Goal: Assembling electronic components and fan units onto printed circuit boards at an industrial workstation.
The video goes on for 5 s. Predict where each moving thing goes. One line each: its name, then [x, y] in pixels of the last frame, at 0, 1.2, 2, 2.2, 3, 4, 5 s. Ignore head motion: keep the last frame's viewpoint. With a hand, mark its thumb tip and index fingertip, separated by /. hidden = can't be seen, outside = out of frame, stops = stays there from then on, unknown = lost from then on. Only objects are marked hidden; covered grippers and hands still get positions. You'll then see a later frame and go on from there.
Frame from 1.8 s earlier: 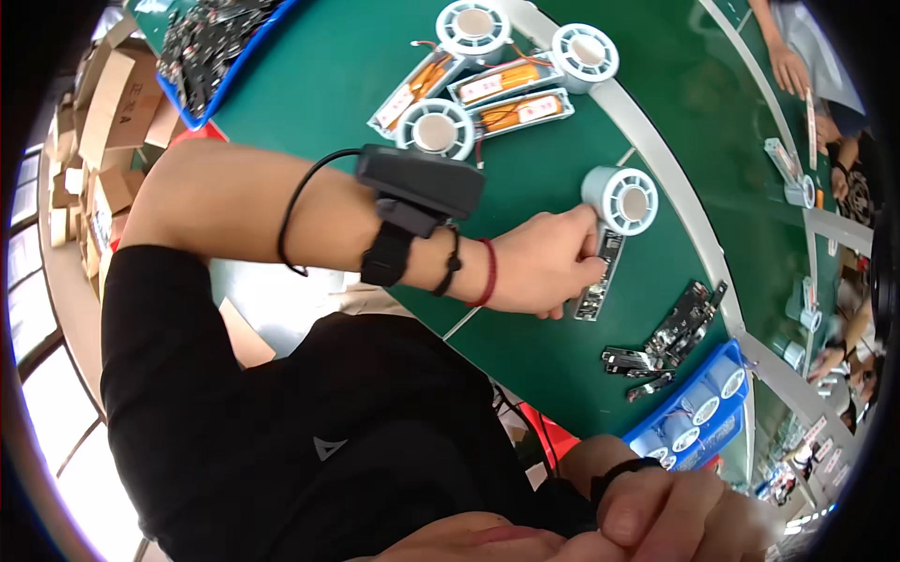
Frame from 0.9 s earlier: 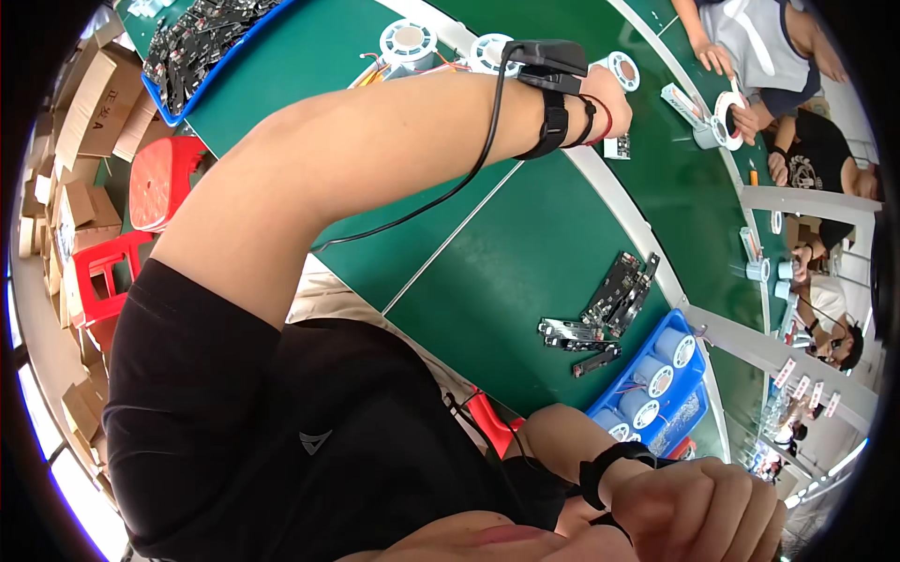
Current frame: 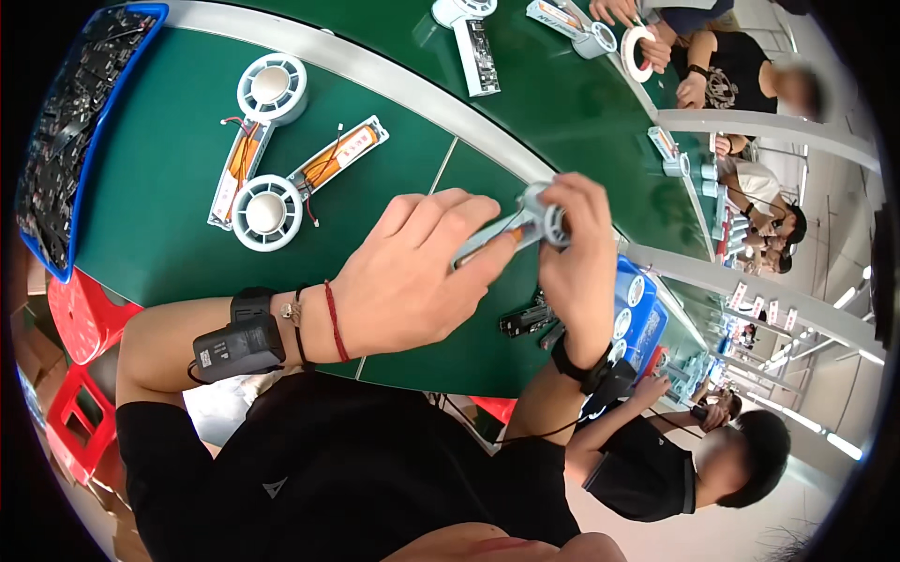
light blue handheld fan with orange battery: [523, 228] [482, 228] stops
narrow black circuit board: hidden [443, 209] [438, 230] [444, 241] [441, 245] [430, 245] [444, 250]
left hand: [475, 278]/[500, 253] [442, 232]/[468, 196] [438, 251]/[459, 211] [440, 265]/[462, 219] [438, 274]/[458, 224] [433, 265]/[458, 220] [431, 264]/[463, 230]
right hand: [553, 231]/[544, 187] [471, 260]/[475, 237] [458, 247]/[467, 235] [460, 241]/[471, 232] [462, 243]/[473, 235] [464, 279]/[466, 259] [471, 252]/[473, 237]

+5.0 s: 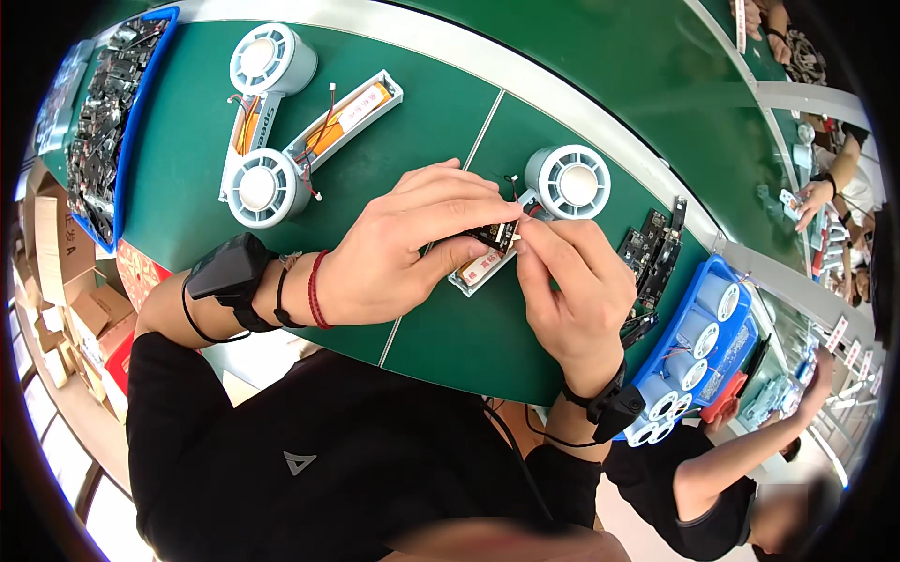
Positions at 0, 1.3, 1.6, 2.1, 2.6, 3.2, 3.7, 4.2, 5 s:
light blue handheld fan with orange battery: [536, 208] [536, 208] [537, 205] [525, 195] [524, 203] [524, 203] [524, 203] [524, 203] [538, 188]
narrow black circuit board: [488, 233] [485, 247] [487, 239] [490, 226] [489, 222] [484, 219] [483, 220] [493, 232] [503, 214]
left hand: [473, 249]/[512, 211] [475, 265]/[522, 232] [469, 256]/[521, 242] [474, 242]/[517, 211] [468, 239]/[521, 213] [473, 241]/[526, 220] [465, 241]/[520, 220] [496, 258]/[524, 210] [514, 237]/[522, 200]
right hand: [525, 239]/[524, 220] [535, 234]/[540, 218] [540, 229]/[527, 225] [525, 239]/[532, 221] [520, 239]/[526, 220] [526, 239]/[540, 229] [528, 243]/[540, 227] [525, 238]/[533, 216] [553, 203]/[560, 190]

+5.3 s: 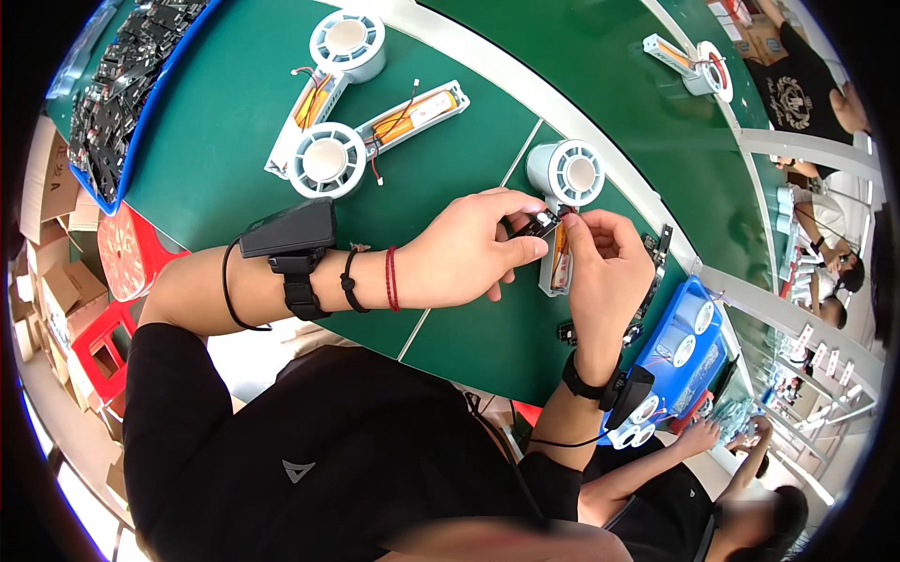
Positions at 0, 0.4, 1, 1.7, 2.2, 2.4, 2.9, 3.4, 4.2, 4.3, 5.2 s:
light blue handheld fan with orange battery: [562, 205] [562, 204] [568, 197] [565, 193] [618, 46] [581, 12] outside stops
light blue handheld fan with orange battery: [368, 138] [368, 138] [368, 138] [368, 138] [368, 138] [368, 138] [576, 188] [565, 212] [555, 208] stops
narrow black circuit board: [533, 228] [533, 245] [557, 248] [556, 237] [627, 90] [590, 27] [577, 21] stops
narrow black circuit board: hidden hidden hidden hidden hidden hidden hidden [643, 272] [512, 224] [508, 226] [508, 233]
left hand: [541, 249]/[542, 220] [539, 244]/[542, 218] [564, 235]/[551, 218] [555, 238]/[535, 217] [549, 271]/[539, 255] [531, 269]/[527, 259] [540, 258]/[538, 233] [530, 227]/[538, 191] [521, 250]/[542, 207] [524, 250]/[541, 210] [518, 254]/[538, 224]
right hand: [572, 220]/[576, 217] [562, 235]/[565, 217] [574, 229]/[577, 216] [569, 224]/[570, 218] [613, 54]/[634, 73] [579, 39]/[590, 14] [543, 250]/[571, 231] [652, 246]/[663, 242] [539, 240]/[548, 221] stops

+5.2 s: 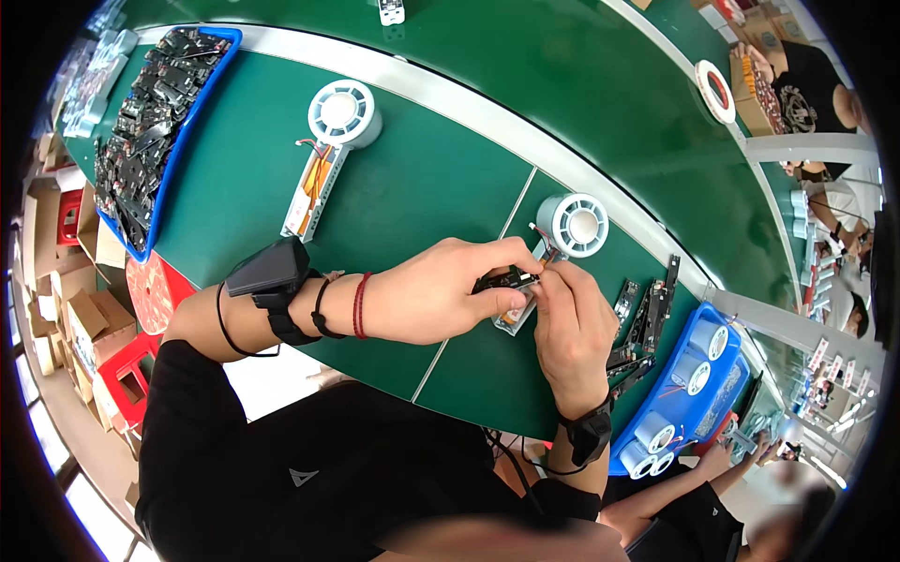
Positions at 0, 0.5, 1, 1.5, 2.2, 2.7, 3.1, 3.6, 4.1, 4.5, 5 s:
narrow black circuit board: [503, 281] [502, 255] [503, 271] [511, 277] [517, 264] [524, 278] [524, 292] [503, 270] stops
left hand: [514, 301]/[533, 270] [512, 278]/[527, 245] [511, 293]/[537, 254] [508, 288]/[544, 261] [508, 292]/[544, 259] [509, 295]/[541, 262] [503, 297]/[542, 274] [506, 294]/[541, 261] stops
right hand: [537, 284]/[545, 269] [539, 299]/[550, 285] [543, 291]/[551, 277] [544, 287]/[551, 275] [541, 282]/[551, 263] [550, 257]/[554, 230] [549, 268]/[555, 253] [542, 271]/[550, 261] stops

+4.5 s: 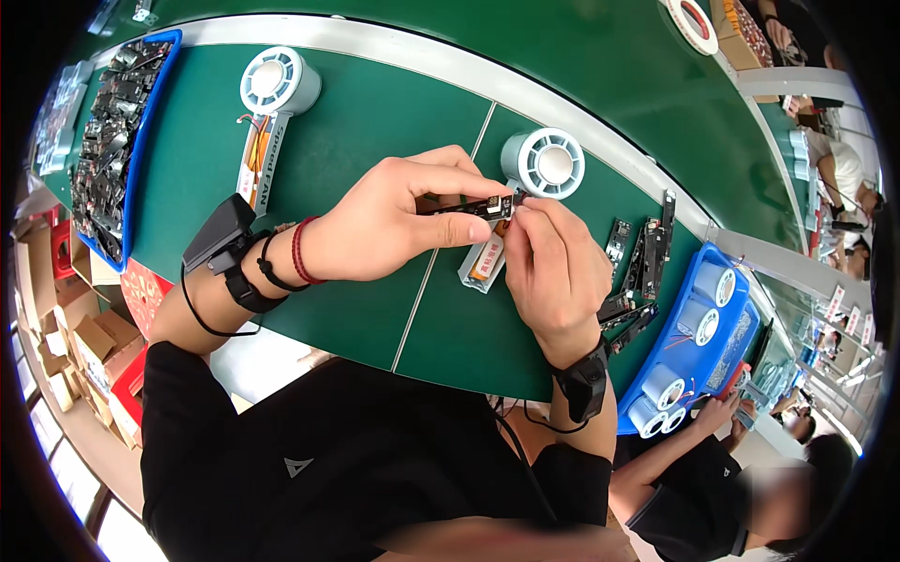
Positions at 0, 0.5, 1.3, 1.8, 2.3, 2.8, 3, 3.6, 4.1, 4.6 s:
light blue handheld fan with orange battery: [517, 197] [517, 197] [517, 197] [517, 197] [538, 186] [542, 185] [540, 181] [549, 172] [539, 168] [664, 57]
narrow black circuit board: [472, 209] [473, 214] [483, 217] [494, 204] [504, 193] [491, 217] [518, 230] [541, 217] [534, 210] [661, 75]
left hand: [473, 241]/[504, 200] [476, 242]/[507, 203] [492, 237]/[524, 198] [508, 223]/[515, 194] [525, 214]/[523, 190] [508, 182]/[512, 184] [514, 193]/[512, 199] [542, 192]/[525, 192] [522, 238]/[483, 209] [282, 163]/[257, 136]
right hand: [516, 216]/[525, 205] [514, 212]/[525, 206] [510, 235]/[516, 212] [543, 198]/[544, 189] [547, 195]/[550, 179] [544, 208]/[545, 189] [543, 216]/[545, 196] [560, 195]/[564, 181] [537, 172]/[553, 174] [657, 64]/[679, 82]

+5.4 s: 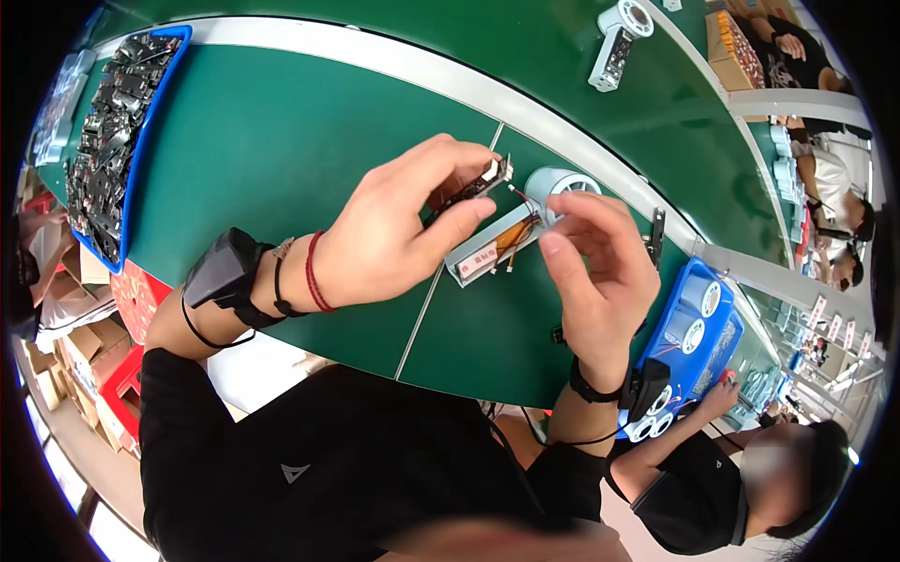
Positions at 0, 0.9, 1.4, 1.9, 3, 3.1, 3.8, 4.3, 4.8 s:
narrow black circuit board: [475, 187] [472, 224] [480, 224] [485, 232] [472, 231] [477, 226] [487, 228] [493, 232] [488, 235]
left hand: [480, 230]/[492, 170] [480, 245]/[489, 216] [484, 249]/[493, 217] [487, 260]/[494, 223] [488, 257]/[489, 229] [486, 255]/[490, 226] [479, 250]/[502, 215] [476, 247]/[509, 215] [477, 246]/[502, 214]
right hand: [533, 245]/[548, 206] [513, 270]/[504, 254] [513, 269]/[511, 255] [510, 235]/[522, 223] [510, 258]/[523, 240] [499, 274]/[510, 257] [540, 240]/[545, 222] [525, 242]/[536, 237] [524, 248]/[558, 243]

